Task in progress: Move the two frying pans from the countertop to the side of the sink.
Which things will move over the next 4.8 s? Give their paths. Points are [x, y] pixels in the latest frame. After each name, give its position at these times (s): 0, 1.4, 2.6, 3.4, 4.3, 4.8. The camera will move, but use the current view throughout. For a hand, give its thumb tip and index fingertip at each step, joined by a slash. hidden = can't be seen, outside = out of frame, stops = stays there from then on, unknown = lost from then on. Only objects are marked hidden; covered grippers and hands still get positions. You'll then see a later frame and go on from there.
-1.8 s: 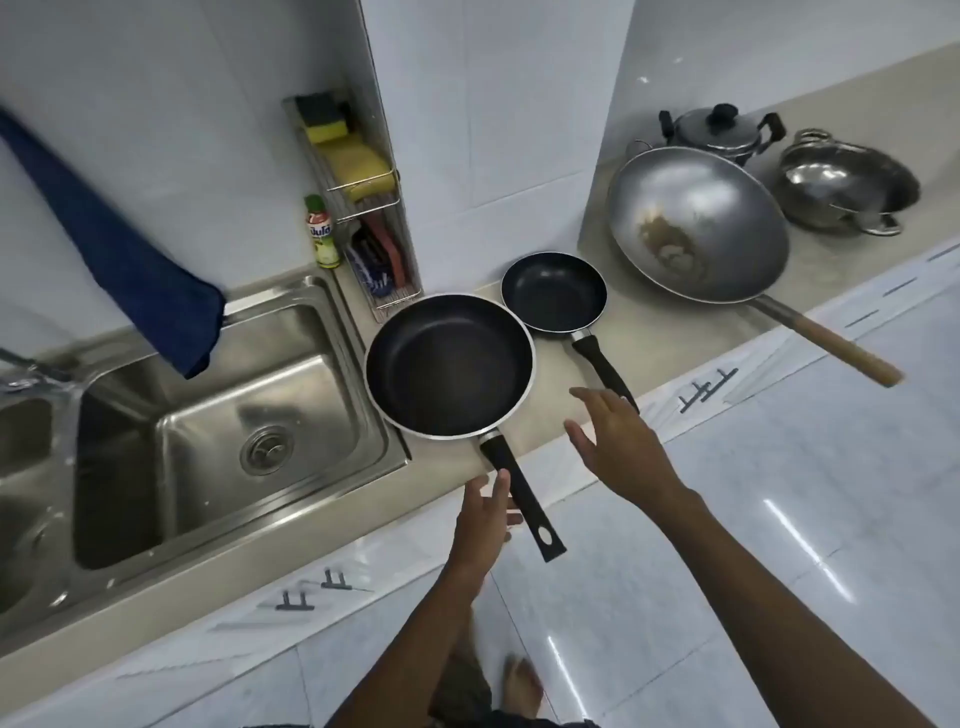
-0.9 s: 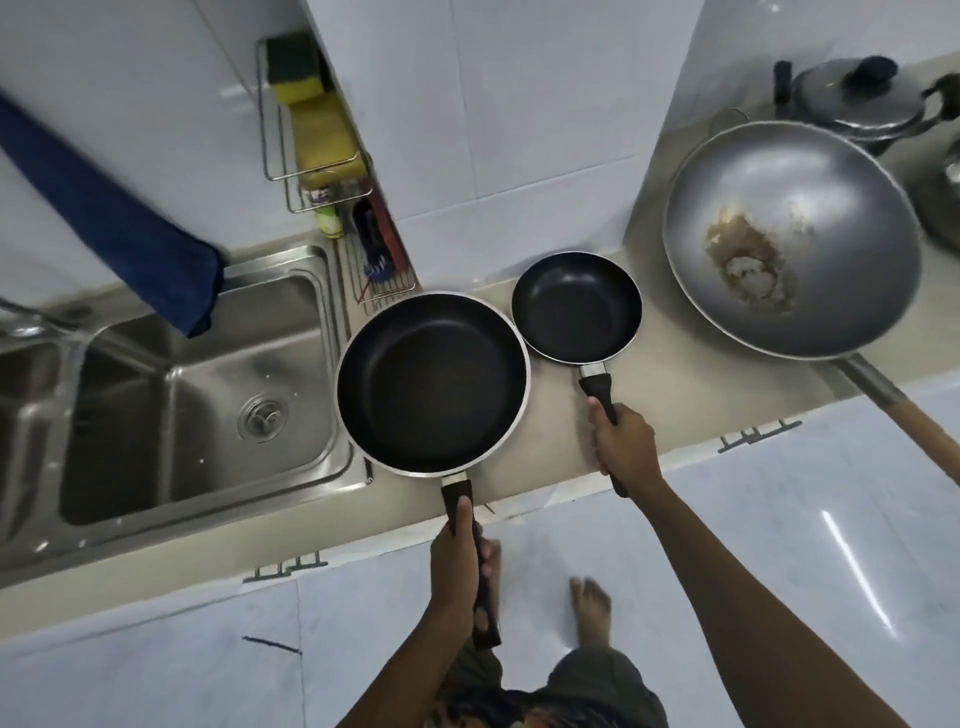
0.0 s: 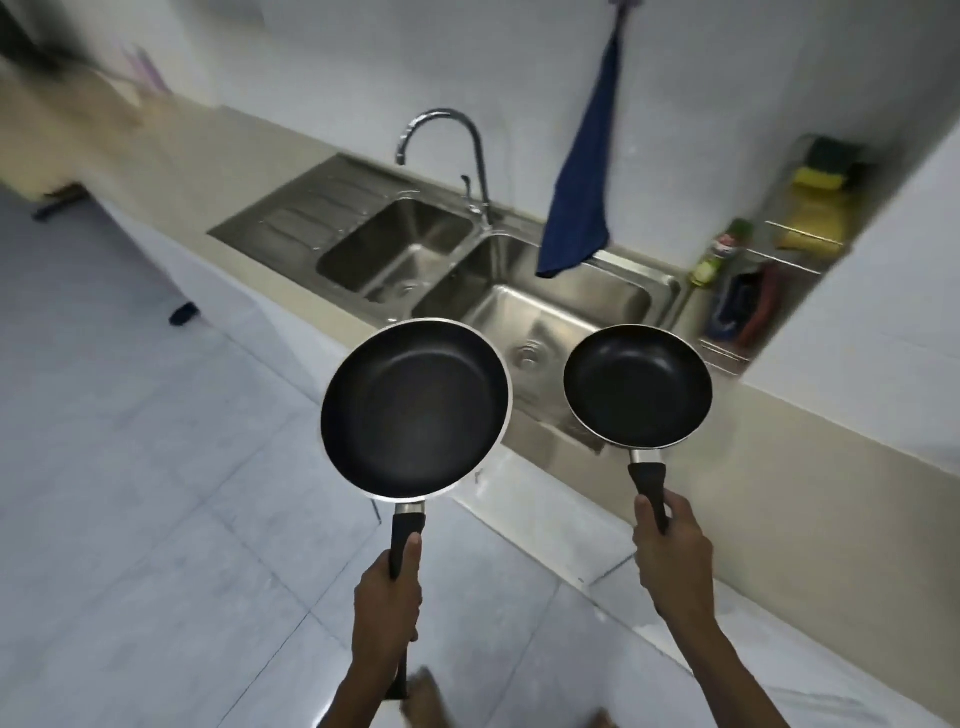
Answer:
large black frying pan: [415, 408] [31, 226] [143, 122] [193, 118] [203, 127] [205, 128]
small black frying pan: [638, 387] [155, 177] [178, 111] [200, 112] [220, 113] [226, 113]
left hand: [414, 536]/[418, 579] [25, 286]/[33, 311] [84, 138]/[86, 153] [127, 122]/[120, 134] stops
right hand: [640, 501]/[641, 497] [155, 228]/[170, 223] [144, 137]/[159, 139] [162, 131]/[174, 134] [181, 132]/[191, 132] [185, 127]/[195, 131]

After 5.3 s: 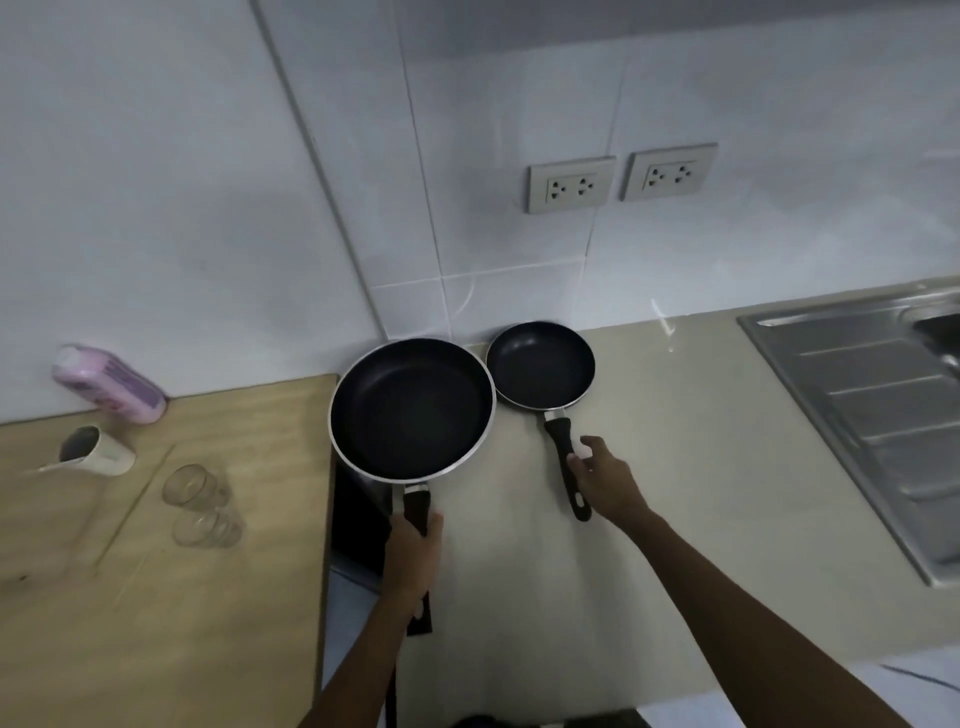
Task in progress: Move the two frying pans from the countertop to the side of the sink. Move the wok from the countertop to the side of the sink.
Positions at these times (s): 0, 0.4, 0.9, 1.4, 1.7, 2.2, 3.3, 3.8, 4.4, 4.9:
left hand: [436, 512]/[412, 518] [538, 540]/[495, 501] outside outside outside outside outside outside outside outside
right hand: [570, 454]/[583, 444] [616, 522]/[617, 481] outside outside outside outside outside outside outside outside

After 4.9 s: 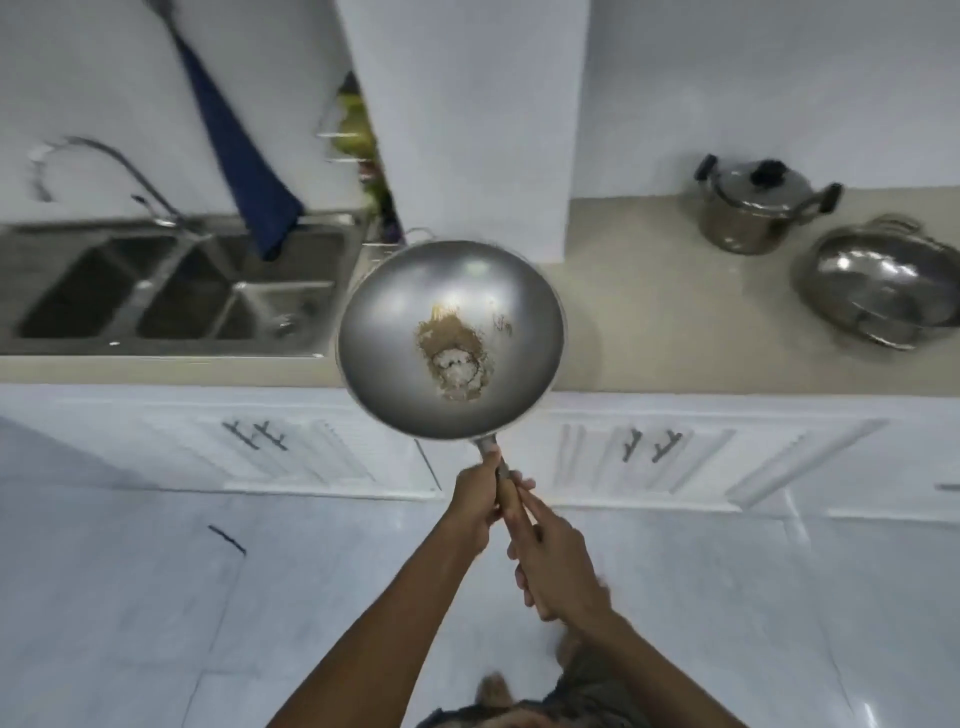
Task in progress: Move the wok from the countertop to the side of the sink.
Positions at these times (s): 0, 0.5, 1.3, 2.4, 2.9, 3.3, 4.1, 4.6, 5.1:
steel wok with wooden handle: [450, 341] [35, 401] outside outside outside outside outside outside outside
left hand: [493, 447]/[518, 473] [127, 475]/[186, 486] outside outside outside outside outside outside outside
right hand: [510, 505]/[502, 494] [132, 516]/[135, 518] outside outside outside outside outside outside outside

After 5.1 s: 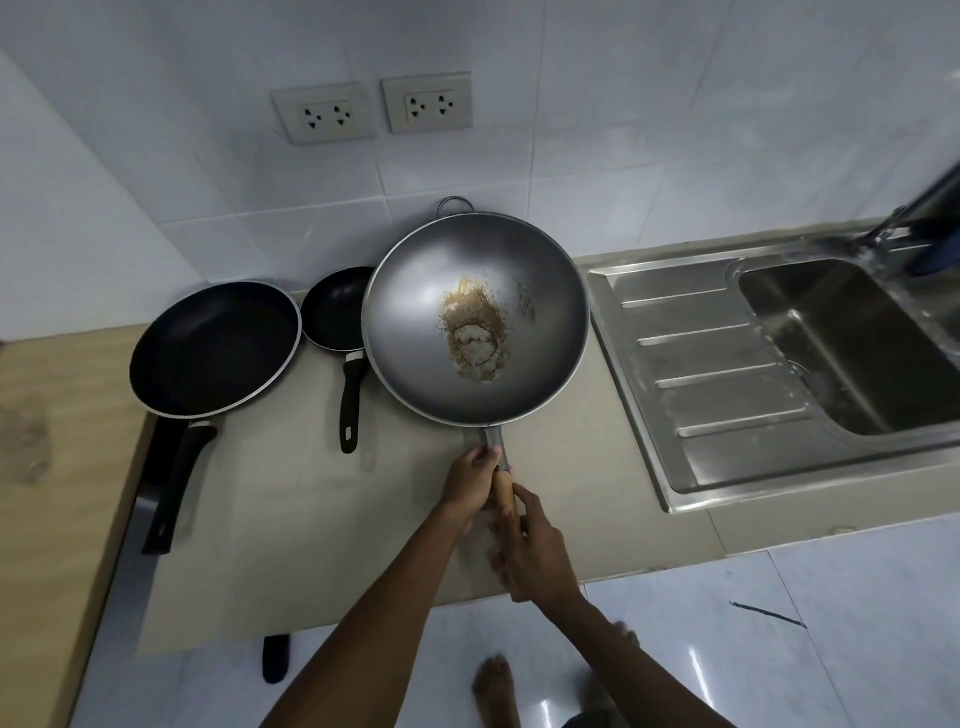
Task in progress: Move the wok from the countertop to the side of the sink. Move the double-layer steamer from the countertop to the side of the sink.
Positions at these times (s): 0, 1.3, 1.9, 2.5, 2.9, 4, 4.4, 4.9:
left hand: [499, 446]/[504, 459] [954, 609]/[884, 544] outside outside outside outside outside outside
right hand: [501, 507]/[504, 484] outside/[957, 566] outside outside outside outside outside outside

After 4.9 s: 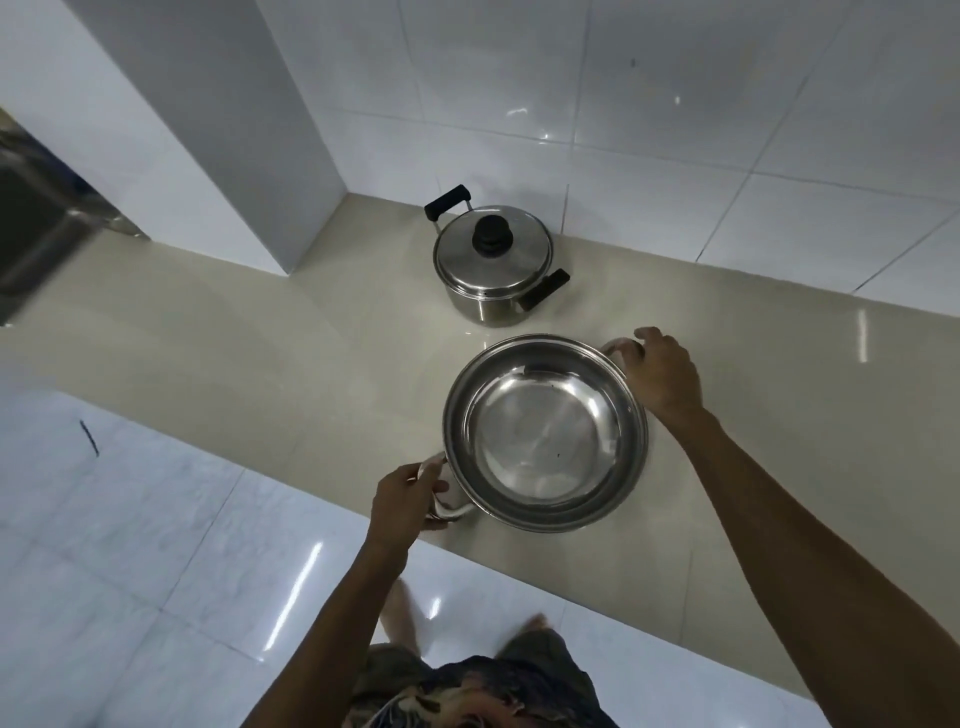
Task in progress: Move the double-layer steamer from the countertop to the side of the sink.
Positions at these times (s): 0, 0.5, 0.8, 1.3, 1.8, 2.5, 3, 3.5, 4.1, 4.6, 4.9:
steel two-handled steamer pot: [545, 434] [344, 410] [112, 377] outside outside outside outside outside outside outside outside
left hand: [439, 459]/[441, 471] [187, 404]/[208, 407] outside outside outside outside outside outside outside outside outside
right hand: [628, 344]/[636, 337] [462, 347]/[457, 350] [215, 301]/[221, 297] outside outside outside outside outside outside outside outside

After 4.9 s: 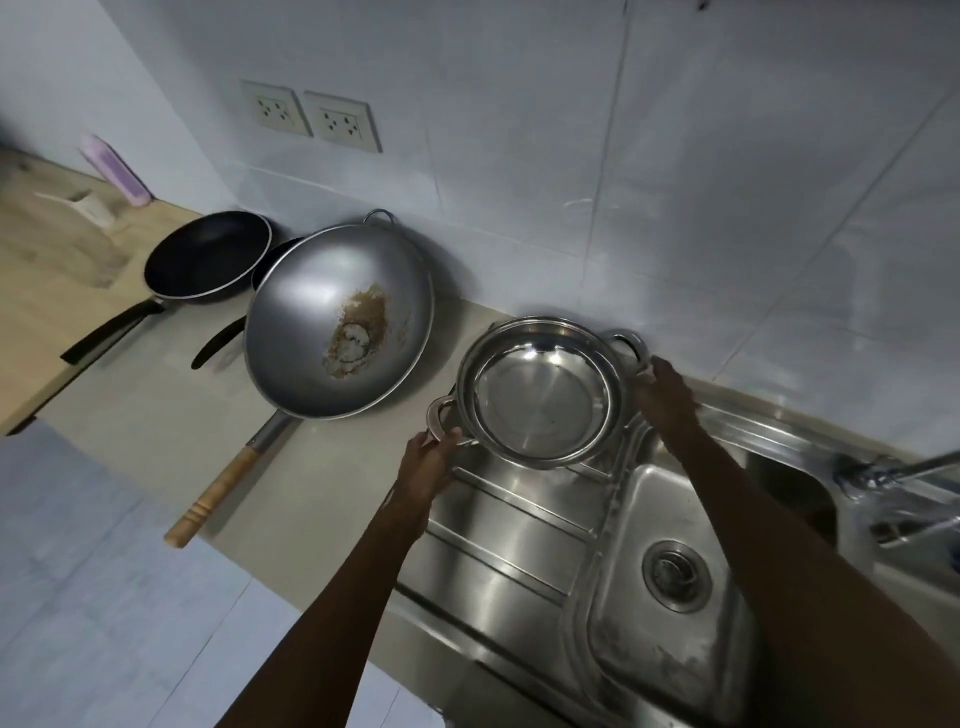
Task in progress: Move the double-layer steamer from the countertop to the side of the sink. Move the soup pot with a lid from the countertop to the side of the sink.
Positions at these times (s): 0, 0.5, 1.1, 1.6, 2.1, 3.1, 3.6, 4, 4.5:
left hand: [459, 432]/[454, 434] [501, 560]/[463, 509] outside unknown
right hand: [629, 376]/[645, 364] [600, 528]/[617, 481] outside unknown

